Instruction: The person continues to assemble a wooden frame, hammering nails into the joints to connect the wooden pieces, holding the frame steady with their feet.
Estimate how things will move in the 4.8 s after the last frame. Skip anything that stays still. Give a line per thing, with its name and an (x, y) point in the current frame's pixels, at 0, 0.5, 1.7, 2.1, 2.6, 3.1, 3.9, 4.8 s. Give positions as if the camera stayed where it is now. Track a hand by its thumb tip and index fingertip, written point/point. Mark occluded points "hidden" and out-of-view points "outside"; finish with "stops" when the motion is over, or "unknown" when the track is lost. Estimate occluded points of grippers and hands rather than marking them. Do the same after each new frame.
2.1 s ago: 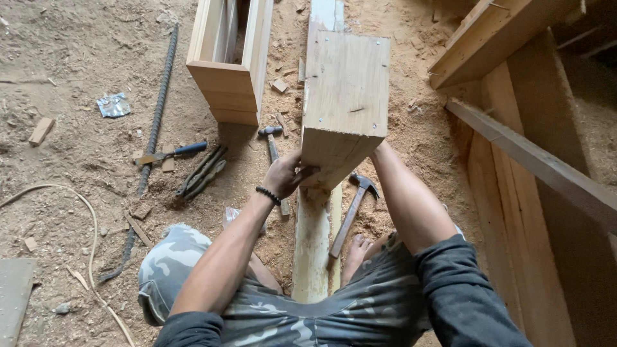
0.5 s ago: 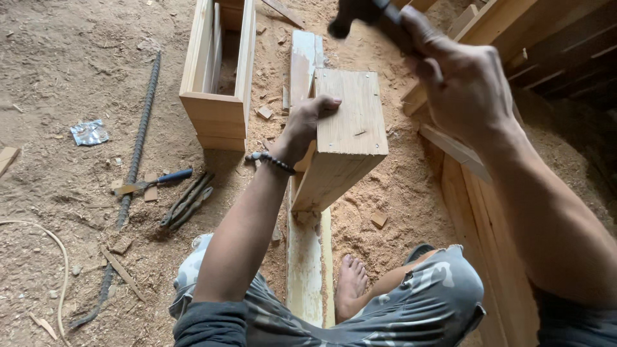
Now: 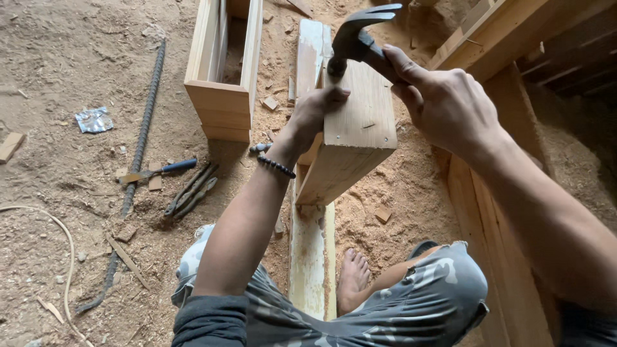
pale wooden box frame: (349, 130) (352, 128) (350, 129) (352, 130) (351, 136) (353, 133) (332, 132) (316, 143)
claw hammer with wooden handle: (371, 53) (497, 45) (538, 123) (511, 129) (404, 160) (446, 157) (458, 177) (411, 193)
left hand: (345, 94)/(346, 102) (346, 94)/(355, 100) (345, 95)/(356, 99) (349, 95)/(355, 103) (346, 96)/(351, 110) (356, 103)/(349, 105) (334, 207)/(320, 179) (312, 217)/(299, 195)
right hand: (400, 92)/(390, 49) (490, 59)/(510, 9) (523, 158)/(551, 113) (502, 152)/(527, 108) (414, 158)/(419, 120) (430, 163)/(440, 125) (441, 169)/(442, 165) (410, 189)/(411, 185)

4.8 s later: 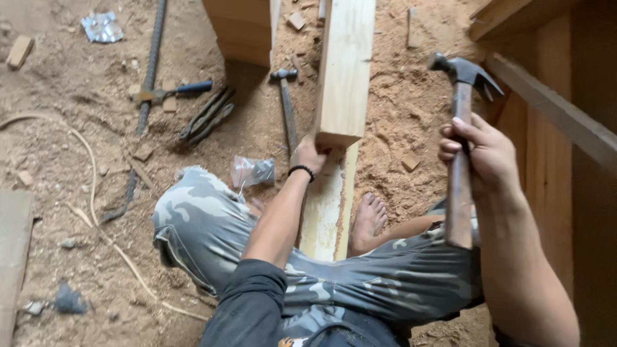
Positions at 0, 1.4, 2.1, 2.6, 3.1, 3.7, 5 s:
pale wooden box frame: (345, 69) (344, 95) stops
claw hammer with wooden handle: (462, 125) (321, 190) (325, 185) (323, 195) (324, 202) (317, 196) (316, 202)
clear plastic bag of nails: (254, 172) (262, 170) (269, 170) (264, 170) (266, 170) (265, 148) (271, 149)
left hand: (332, 155)/(320, 130) (257, 181)/(251, 180) (263, 165)/(260, 170) (258, 177)/(259, 178) (261, 176)/(263, 174) (266, 157)/(259, 159) (261, 166)/(259, 163)
right hand: (454, 127)/(456, 123) (321, 202)/(320, 186) (322, 194)/(325, 182) (314, 202)/(316, 190) (321, 211)/(319, 195) (313, 203)/(313, 192) (309, 216)/(307, 205)

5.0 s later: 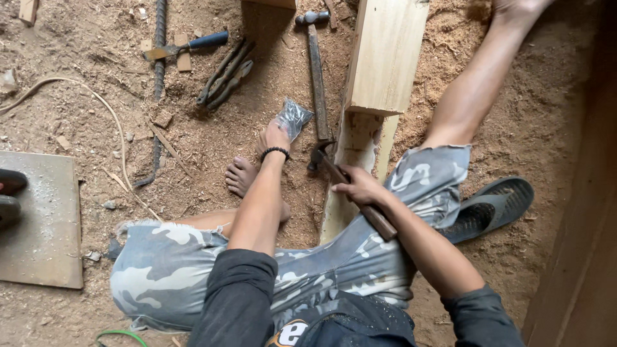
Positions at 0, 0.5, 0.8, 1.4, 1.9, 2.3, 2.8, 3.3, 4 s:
handful of nails: hidden (266, 126) (329, 121) (406, 116) (359, 129) (364, 128) (390, 132) hidden hidden
left hand: (281, 139)/(280, 134) (267, 134)/(267, 133) (323, 132)/(326, 132) (383, 119)/(383, 109) (345, 108)/(369, 102) (347, 108)/(363, 120) (391, 119)/(405, 126) (392, 122)/(374, 82) (384, 127)/(380, 98)
right hand: (334, 195)/(332, 181) (330, 176)/(330, 157) (340, 117)/(320, 120) (424, 101)/(413, 105) (422, 132)/(403, 128) (359, 154)/(370, 148) (420, 120)/(396, 110) (398, 120)/(373, 119) (382, 126)/(383, 127)

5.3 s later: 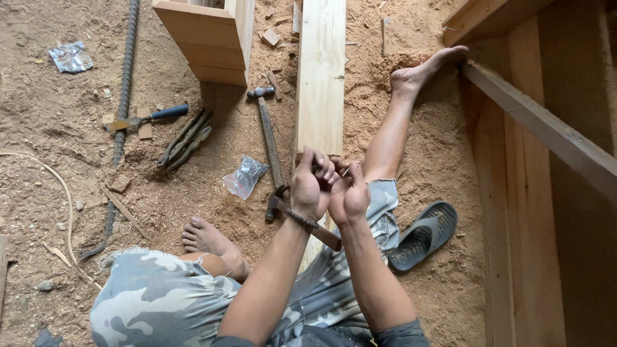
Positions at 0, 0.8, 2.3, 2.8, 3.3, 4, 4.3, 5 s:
claw hammer with wooden handle: (300, 219) (300, 219) (304, 221) (311, 202) (370, 192) (367, 199) (364, 202) (366, 205)
single steel nail: (345, 172) (345, 175) (289, 145) (238, 134) (317, 145) (323, 143) (334, 145) (336, 144)
left hand: (306, 150)/(322, 168) (300, 157)/(310, 171) (289, 146)/(291, 144) (238, 139)/(232, 134) (321, 151)/(320, 149) (323, 149)/(323, 148) (334, 152)/(334, 151) (336, 150)/(336, 151)
right hand: (360, 168)/(353, 169) (357, 170)/(354, 172) (299, 239)/(301, 215) (324, 239)/(323, 205) (357, 209)/(360, 199) (355, 214)/(357, 204) (352, 215)/(354, 206) (352, 218)/(355, 209)

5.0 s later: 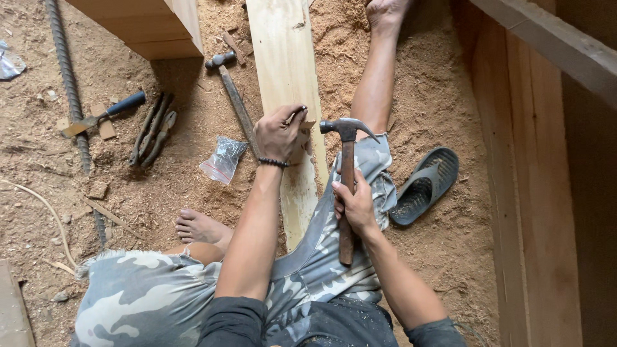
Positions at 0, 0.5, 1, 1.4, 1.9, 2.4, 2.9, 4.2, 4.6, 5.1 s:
pale wooden box frame: (284, 60) (284, 60) (284, 60) (284, 60) (284, 60) (284, 60) (279, 43) (273, 55) (270, 55) (264, 54)
claw hammer with wooden handle: (347, 172) (347, 171) (353, 153) (348, 131) (348, 125) (336, 128) (335, 128) (489, 141) (397, 122) (369, 128)
left hand: (305, 116)/(305, 116) (303, 118)/(303, 115) (306, 119)/(307, 118) (307, 119)/(308, 119) (306, 117)/(308, 118) (306, 119)/(308, 118) (296, 90)/(280, 102) stops
right hand: (336, 188)/(338, 177) (335, 189)/(338, 176) (351, 174)/(355, 155) (352, 166)/(352, 132) (354, 166)/(356, 136) (353, 166)/(348, 135) (351, 161)/(346, 135) (434, 163)/(459, 144) (384, 153)/(407, 130) (361, 159)/(375, 135)

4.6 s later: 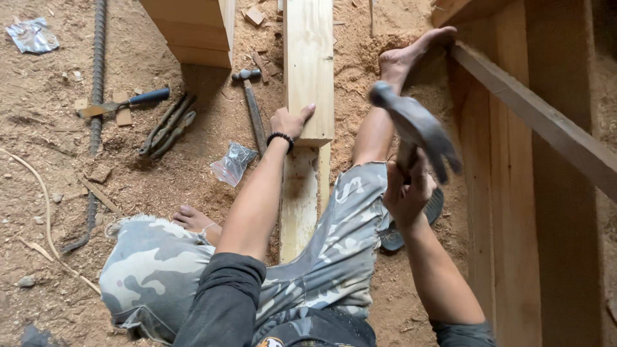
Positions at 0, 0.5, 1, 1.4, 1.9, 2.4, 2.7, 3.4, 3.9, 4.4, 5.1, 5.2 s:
pale wooden box frame: (309, 71) (308, 69) (307, 67) (307, 67) (307, 67) (307, 67) (307, 67) (307, 67) (307, 67) (301, 52) (301, 54) (300, 60)
claw hammer with wooden handle: (410, 143) (380, 147) (375, 142) (352, 144) (354, 143) (367, 143) (365, 154) (344, 144) (351, 136) (447, 158) (329, 138) (346, 131)
handful of nails: hidden hidden (307, 136) (323, 154) (326, 160) hidden hidden hidden hidden hidden hidden hidden
single steel nail: hidden hidden hidden hidden hidden (338, 149) (294, 125) (300, 128) (302, 128) hidden hidden hidden
left hand: (316, 111)/(297, 121) (317, 111)/(297, 121) (301, 123)/(308, 124) (318, 138)/(324, 134) (318, 139)/(335, 141) (340, 148)/(340, 146) (295, 128)/(294, 124) (303, 132)/(302, 132) (304, 133)/(304, 133) (278, 101)/(285, 109) (304, 109)/(302, 117) (306, 109)/(304, 117)
right hand: (395, 167)/(418, 150) (370, 174)/(385, 154) (352, 161)/(358, 160) (326, 163)/(334, 159) (331, 161)/(332, 161) (345, 158)/(345, 155) (350, 167)/(352, 162) (347, 173)/(352, 152) (353, 168)/(357, 145) (401, 174)/(417, 160) (344, 165)/(340, 143) (352, 161)/(354, 159)

